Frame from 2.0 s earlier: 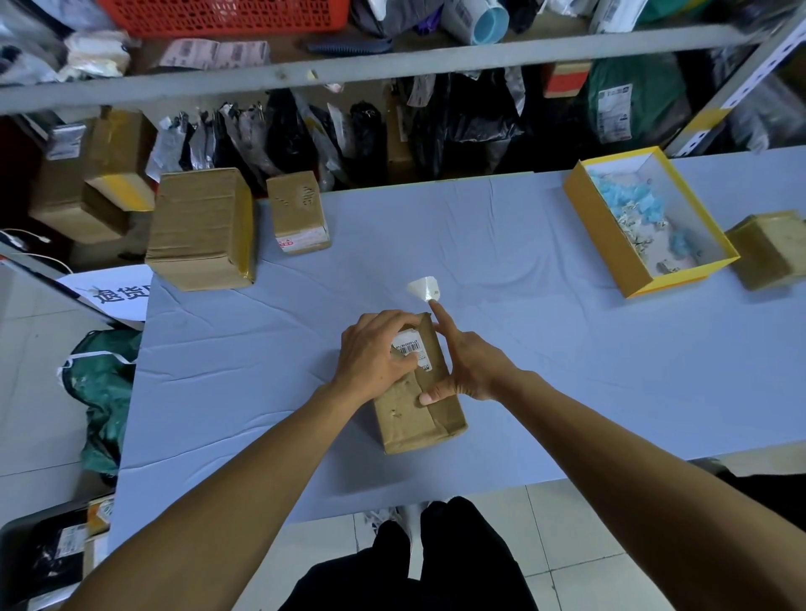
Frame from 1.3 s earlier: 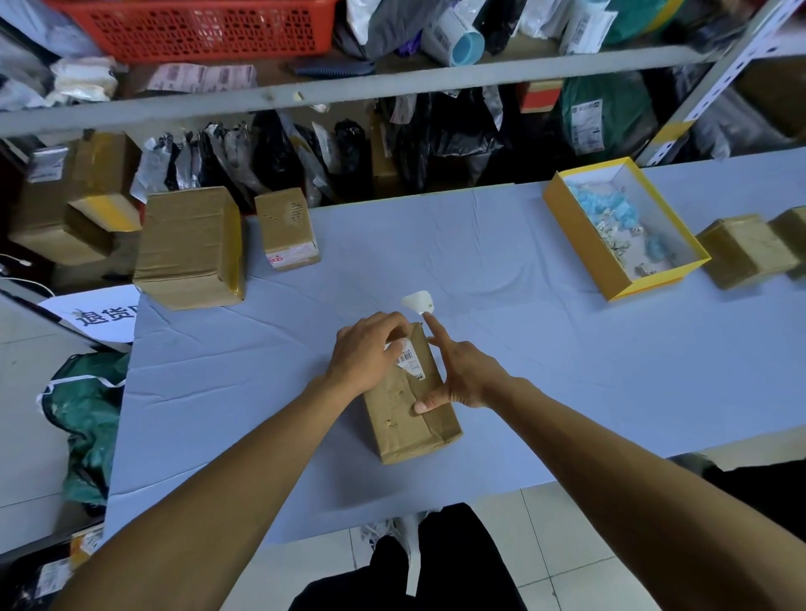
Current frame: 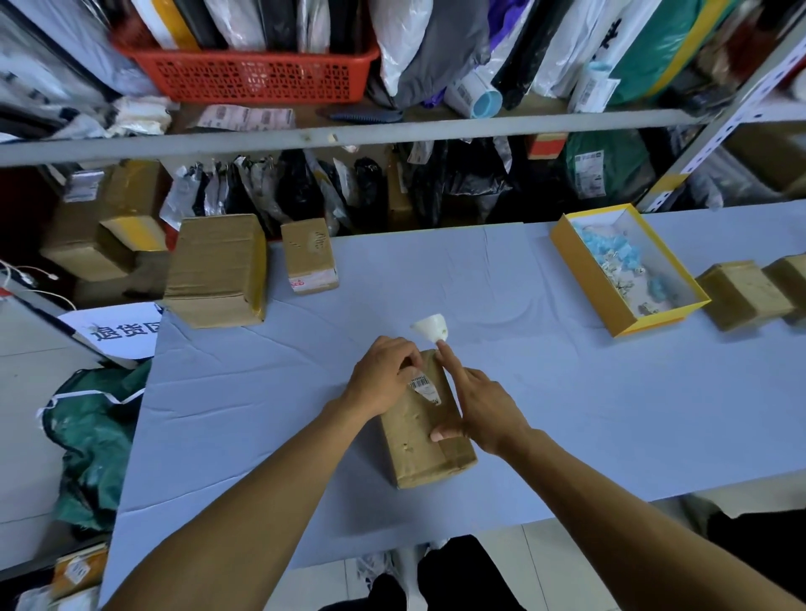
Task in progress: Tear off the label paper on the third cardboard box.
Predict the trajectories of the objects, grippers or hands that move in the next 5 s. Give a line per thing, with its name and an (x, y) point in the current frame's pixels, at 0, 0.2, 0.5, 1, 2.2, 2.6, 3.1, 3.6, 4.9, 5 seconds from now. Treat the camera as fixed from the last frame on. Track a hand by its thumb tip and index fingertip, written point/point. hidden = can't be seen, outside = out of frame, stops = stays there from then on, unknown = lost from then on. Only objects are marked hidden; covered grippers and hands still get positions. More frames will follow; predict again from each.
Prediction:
white barcode label: (423, 385) (423, 386) (423, 387) (418, 379) (349, 319) (355, 339) (362, 342) (371, 341) stops
white label scrap: (432, 328) (432, 329) (433, 329) (431, 331) (403, 290) (395, 299) (397, 306) (391, 308) stops
left hand: (417, 367)/(416, 368) (416, 366)/(417, 370) (414, 365)/(414, 370) (408, 357)/(409, 367) (395, 360)/(344, 319) (377, 364)/(351, 338) (376, 364)/(354, 337) (408, 387)/(367, 337) stops
right hand: (425, 438)/(440, 342) (427, 439)/(442, 342) (428, 439)/(442, 342) (427, 439)/(442, 342) (393, 360)/(414, 296) (394, 386)/(407, 308) (398, 356)/(405, 311) (396, 381)/(401, 312) stops

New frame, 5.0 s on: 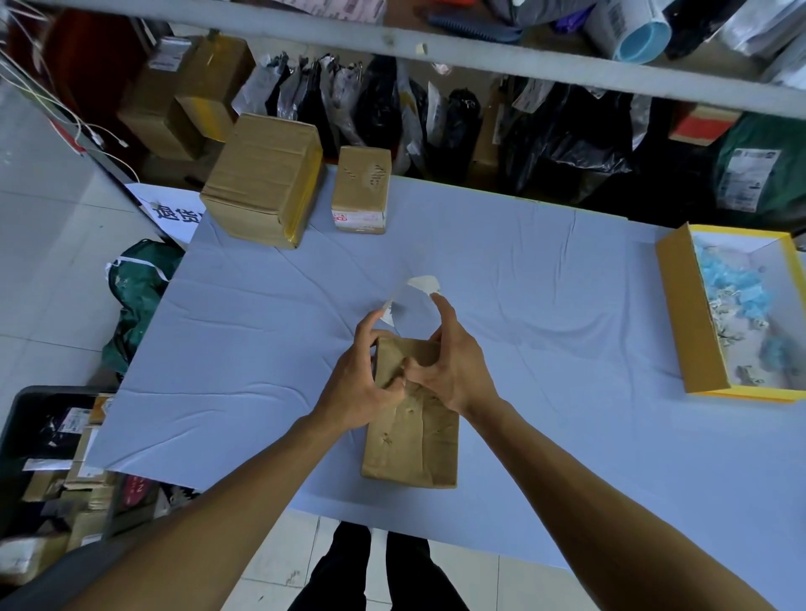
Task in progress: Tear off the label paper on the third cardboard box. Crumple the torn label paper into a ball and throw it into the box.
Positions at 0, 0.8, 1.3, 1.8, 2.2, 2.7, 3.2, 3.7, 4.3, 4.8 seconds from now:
white barcode label: (388, 314) (386, 317) (386, 319) (396, 309) (400, 314) (388, 285) (415, 313) (401, 279) (425, 346) (527, 394)
white label scrap: (423, 285) (425, 295) (422, 302) (449, 290) (441, 302) (482, 277) (446, 293) (450, 266) hidden hidden
left hand: (410, 378)/(385, 310) (406, 381)/(387, 313) (406, 380)/(387, 312) (410, 398)/(386, 310) (398, 453)/(386, 322) (419, 380)/(383, 289) (422, 434)/(403, 317) (418, 314)/(400, 273) (429, 318)/(440, 317) (519, 351)/(531, 364)
right hand: (404, 360)/(428, 290) (410, 358)/(434, 301) (415, 360)/(435, 313) (421, 348)/(455, 298) (407, 434)/(456, 318) (441, 347)/(490, 291) (414, 402)/(460, 309) (435, 337)/(456, 275) (454, 321)/(451, 285) (541, 397)/(551, 408)

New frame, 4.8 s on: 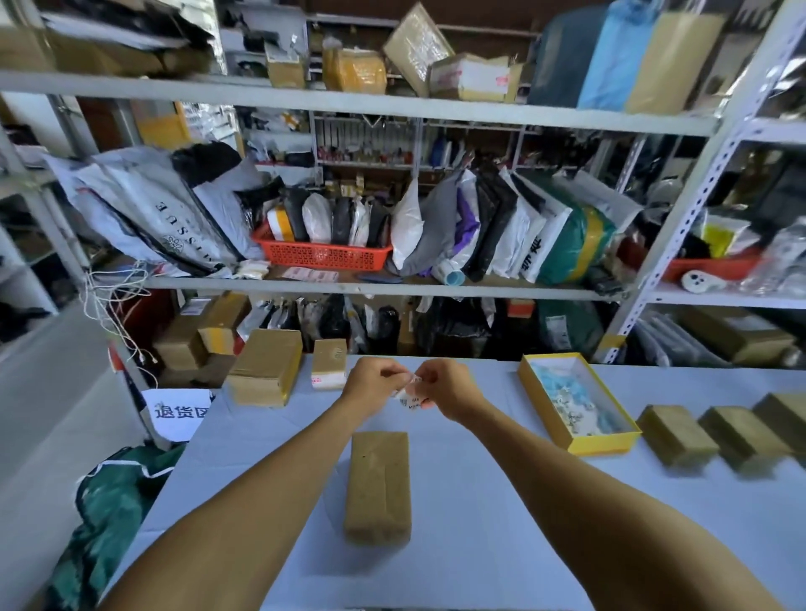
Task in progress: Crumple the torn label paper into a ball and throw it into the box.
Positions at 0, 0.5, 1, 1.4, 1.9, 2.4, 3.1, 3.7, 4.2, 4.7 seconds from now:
white barcode label: (411, 393) (419, 407) (427, 401) (435, 394) (462, 384) (508, 416) (538, 417) (533, 395) (562, 397) hidden
left hand: (406, 380)/(410, 381) (422, 396)/(423, 393) (423, 378)/(422, 377) (428, 384)/(428, 384) (458, 376)/(458, 377) (515, 401)/(513, 413) (535, 403)/(532, 411) (524, 386)/(527, 392) (565, 393)/(560, 397) (558, 370)/(563, 364)
right hand: (414, 390)/(417, 391) (430, 397)/(435, 395) (429, 388)/(433, 381) (444, 383)/(439, 387) (465, 370)/(466, 370) (514, 397)/(516, 405) (538, 411)/(546, 429) (542, 392)/(540, 404) (553, 390)/(583, 400) (592, 378)/(592, 380)

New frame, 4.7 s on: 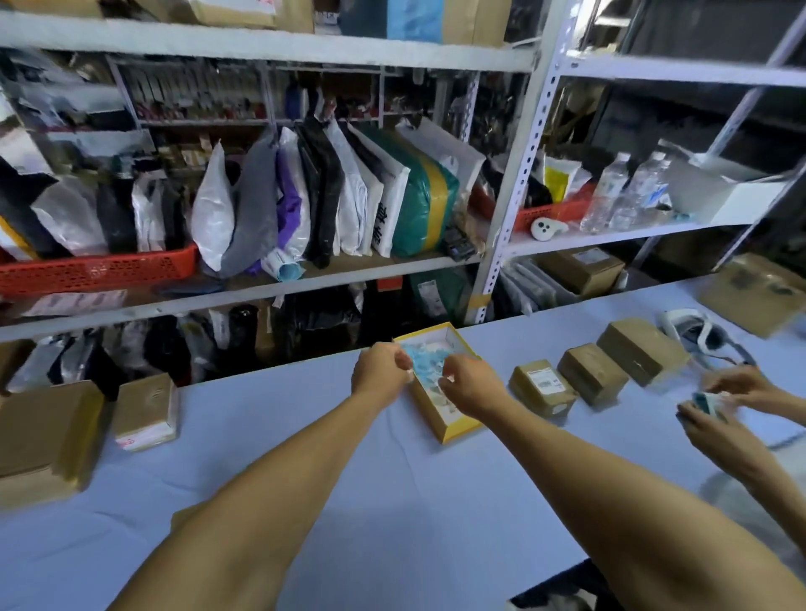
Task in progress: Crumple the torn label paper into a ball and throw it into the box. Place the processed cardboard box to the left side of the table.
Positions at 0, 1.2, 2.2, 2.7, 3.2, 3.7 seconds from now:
brown cardboard box: (189, 519) (189, 519) (189, 519) (150, 574) (177, 402) (198, 379)
left hand: (408, 377)/(412, 370) (430, 369)/(417, 328) outside/(155, 571) outside/(175, 544) (185, 452)/(187, 398) (201, 426)/(206, 382)
right hand: (445, 377)/(447, 376) (449, 353)/(453, 344) outside/(242, 533) (197, 610)/(202, 513) (213, 446)/(212, 383) (235, 415)/(229, 373)

